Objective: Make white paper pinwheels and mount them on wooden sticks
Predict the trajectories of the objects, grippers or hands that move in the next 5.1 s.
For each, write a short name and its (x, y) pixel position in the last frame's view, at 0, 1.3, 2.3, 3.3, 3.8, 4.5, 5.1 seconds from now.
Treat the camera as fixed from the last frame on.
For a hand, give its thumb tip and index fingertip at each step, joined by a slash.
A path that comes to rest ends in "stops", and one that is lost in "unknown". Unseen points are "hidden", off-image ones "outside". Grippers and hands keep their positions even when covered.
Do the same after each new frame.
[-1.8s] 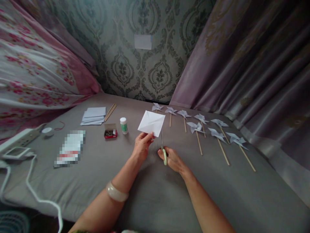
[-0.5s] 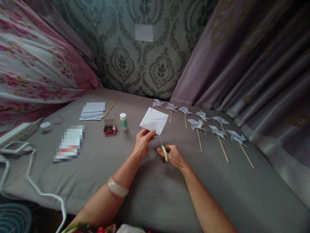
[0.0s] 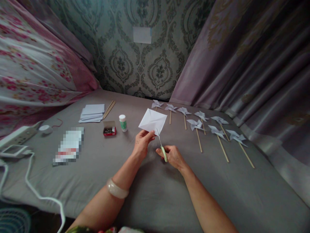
white paper square: (153, 121) (155, 122) (157, 122) (159, 123) (159, 123) (153, 123) (167, 130)
green-handled scissors: (162, 147) (163, 148) (164, 148) (165, 147) (165, 147) (174, 147) (162, 150)
left hand: (156, 132)/(154, 131) (158, 133)/(155, 132) (159, 134)/(157, 132) (160, 135)/(158, 134) (160, 134)/(157, 133) (155, 132)/(153, 131) (166, 141)/(164, 141)
right hand: (156, 151)/(163, 158) (156, 149)/(162, 156) (156, 148)/(163, 155) (157, 147)/(163, 155) (158, 147)/(164, 155) (169, 152)/(179, 157) (156, 152)/(163, 153)

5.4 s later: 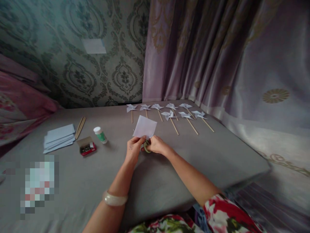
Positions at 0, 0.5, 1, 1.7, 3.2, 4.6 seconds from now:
white paper square: (145, 127) (141, 126) (135, 130) (148, 135) (149, 144) (148, 143)
green-handled scissors: (146, 146) (150, 142) (186, 147) (191, 149) stops
green and white glue stick: (101, 135) (101, 135) (101, 135) (101, 135) (101, 135) (114, 135)
left hand: (147, 137)/(146, 138) (142, 135)/(140, 137) (138, 135)/(136, 137) (145, 138)/(146, 137) (144, 146)/(145, 144) (118, 135)/(114, 134)
right hand: (144, 150)/(149, 149) (151, 146)/(151, 144) (190, 149)/(189, 147) (152, 134)/(152, 135) (153, 144)/(152, 143) (150, 141)/(151, 146)

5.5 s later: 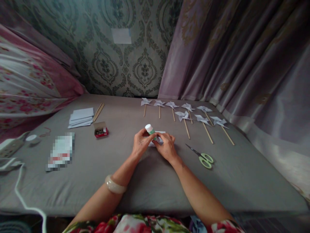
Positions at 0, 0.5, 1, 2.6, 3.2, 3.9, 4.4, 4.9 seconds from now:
green and white glue stick: (153, 133) (172, 125) (167, 131) (160, 132) stops
left hand: (156, 134)/(153, 132) (152, 140)/(154, 141) (154, 147)/(156, 147) (153, 149)/(158, 144) stops
right hand: (154, 140)/(154, 134) (175, 129)/(175, 125) (166, 129)/(169, 132) (156, 134)/(159, 136) stops

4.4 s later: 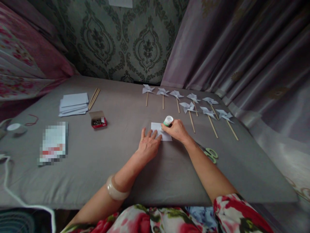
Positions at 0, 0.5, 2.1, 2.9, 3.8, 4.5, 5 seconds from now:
green and white glue stick: (167, 123) (166, 124) (165, 124) (164, 124) (166, 124) (165, 124) (175, 115)
right hand: (163, 124)/(166, 128) (161, 125)/(164, 129) (161, 127)/(163, 128) (160, 124)/(162, 127) (160, 127)/(164, 130) (161, 127)/(165, 129) (170, 115)/(173, 119)

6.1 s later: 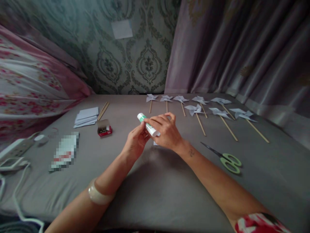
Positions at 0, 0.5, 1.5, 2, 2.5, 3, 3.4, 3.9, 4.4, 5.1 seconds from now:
white paper square: (159, 141) (159, 141) (159, 141) (159, 141) (160, 137) (162, 136) stops
green and white glue stick: (148, 126) (138, 120) (120, 123) stops
left hand: (145, 121)/(149, 124) (142, 123)/(138, 119) (124, 123)/(119, 124) (126, 124)/(120, 124) (134, 131)/(128, 137) (158, 143)/(159, 141) (159, 143)/(159, 141) (177, 159)/(182, 143) (177, 161)/(184, 156) (156, 143)/(160, 143)
right hand: (150, 130)/(143, 120) (149, 134)/(146, 123) (170, 139)/(167, 134) (171, 141)/(167, 137) (169, 144)/(168, 139) (171, 143)/(168, 139) (175, 139)/(170, 139) (162, 148)/(158, 147) unknown

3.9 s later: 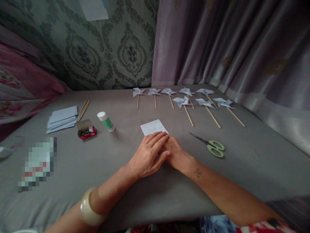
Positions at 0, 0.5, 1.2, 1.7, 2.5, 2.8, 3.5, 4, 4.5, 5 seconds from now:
left hand: (168, 154)/(173, 137) (168, 157)/(175, 150) (147, 140)/(151, 139) (146, 140)/(151, 139) (149, 141)/(151, 141) (150, 141)/(151, 142) (152, 138)/(153, 139) (152, 137)/(153, 137) stops

